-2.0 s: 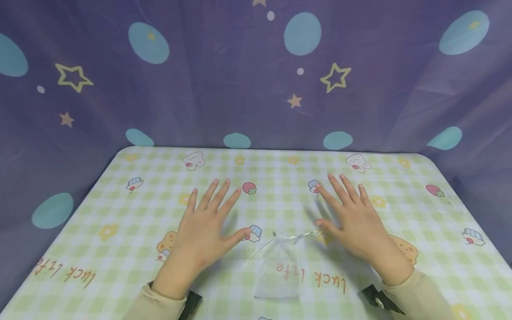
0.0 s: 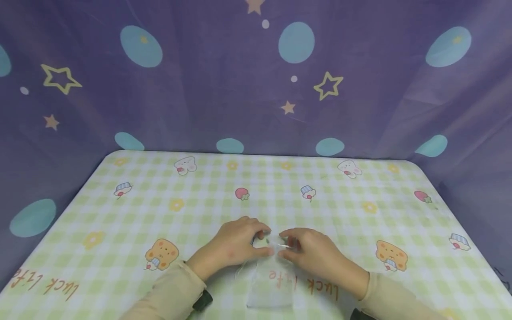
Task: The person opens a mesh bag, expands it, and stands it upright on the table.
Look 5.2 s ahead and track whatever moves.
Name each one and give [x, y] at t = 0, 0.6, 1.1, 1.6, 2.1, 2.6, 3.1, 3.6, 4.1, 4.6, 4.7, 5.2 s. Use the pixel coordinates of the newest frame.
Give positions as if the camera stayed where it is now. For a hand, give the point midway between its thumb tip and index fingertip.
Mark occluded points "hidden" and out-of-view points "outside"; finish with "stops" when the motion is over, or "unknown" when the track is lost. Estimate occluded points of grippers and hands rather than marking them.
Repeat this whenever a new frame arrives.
translucent white mesh drawstring bag: [271, 276] [277, 264] [278, 231] [280, 227] [280, 229] [281, 242] [283, 243] [279, 238] [274, 234] [271, 229] [270, 227] [268, 224]
left hand: [265, 243] [266, 234] [267, 204] [264, 207] [264, 209] [262, 209] [258, 207] [254, 204] [248, 202] [244, 200] stops
right hand: [275, 246] [271, 233] [274, 204] [275, 202] [273, 209] [272, 208] [274, 207] [279, 203] [281, 201] stops

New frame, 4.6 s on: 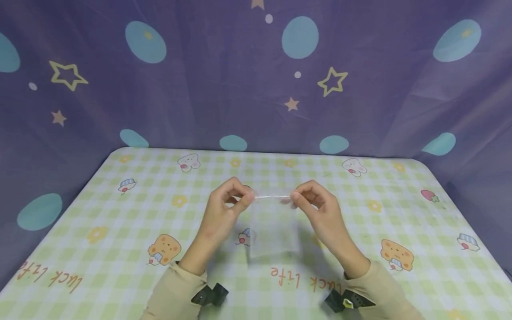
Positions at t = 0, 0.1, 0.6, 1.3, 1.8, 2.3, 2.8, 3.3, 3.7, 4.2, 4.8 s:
translucent white mesh drawstring bag: [273, 224] [272, 222] [269, 219] [268, 219] [272, 222] [274, 212] [274, 209] [271, 203] [277, 196] [271, 186] [276, 198]
right hand: [287, 195] [287, 195] [287, 196] [290, 197] [291, 197] [293, 193] [297, 189] [287, 196] [291, 192] [285, 195] [290, 192]

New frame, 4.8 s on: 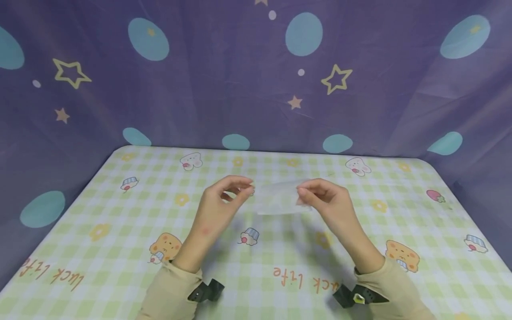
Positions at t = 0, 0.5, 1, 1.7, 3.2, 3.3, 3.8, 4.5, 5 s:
translucent white mesh drawstring bag: [279, 197] [280, 199] [279, 197] [278, 212] [277, 223] [278, 224] [282, 224] [276, 204] [278, 214]
left hand: [247, 186] [258, 199] [251, 196] [260, 202] [268, 208] [270, 210] [269, 214] [264, 203] [269, 206]
right hand: [293, 191] [291, 192] [298, 188] [289, 194] [278, 208] [277, 209] [279, 202] [282, 198] [278, 206]

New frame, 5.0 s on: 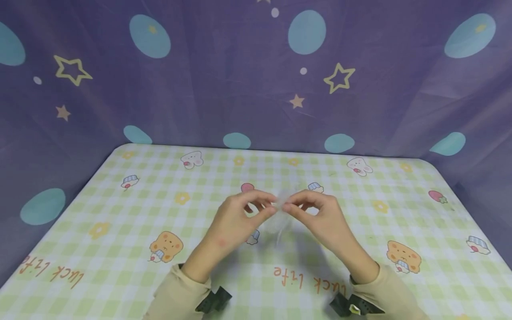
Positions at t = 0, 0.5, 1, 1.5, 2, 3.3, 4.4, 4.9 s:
left hand: [270, 205] [269, 203] [269, 208] [271, 205] [268, 208] [268, 205] [259, 195] [269, 206]

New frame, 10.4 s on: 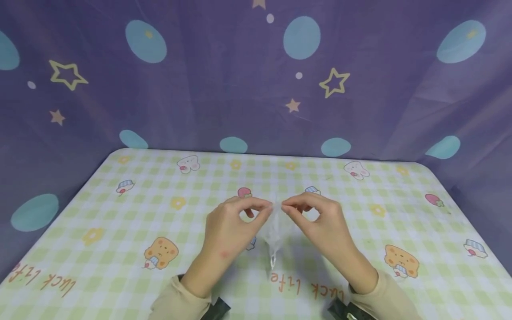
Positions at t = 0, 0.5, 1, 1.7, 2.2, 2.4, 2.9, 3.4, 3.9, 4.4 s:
translucent white mesh drawstring bag: [275, 228] [280, 228] [272, 222] [281, 224] [275, 218] [276, 218] [274, 215] [276, 217] [269, 213] [277, 210]
left hand: [265, 206] [268, 210] [258, 206] [267, 208] [259, 205] [261, 207] [256, 208] [260, 207] [253, 203] [261, 215]

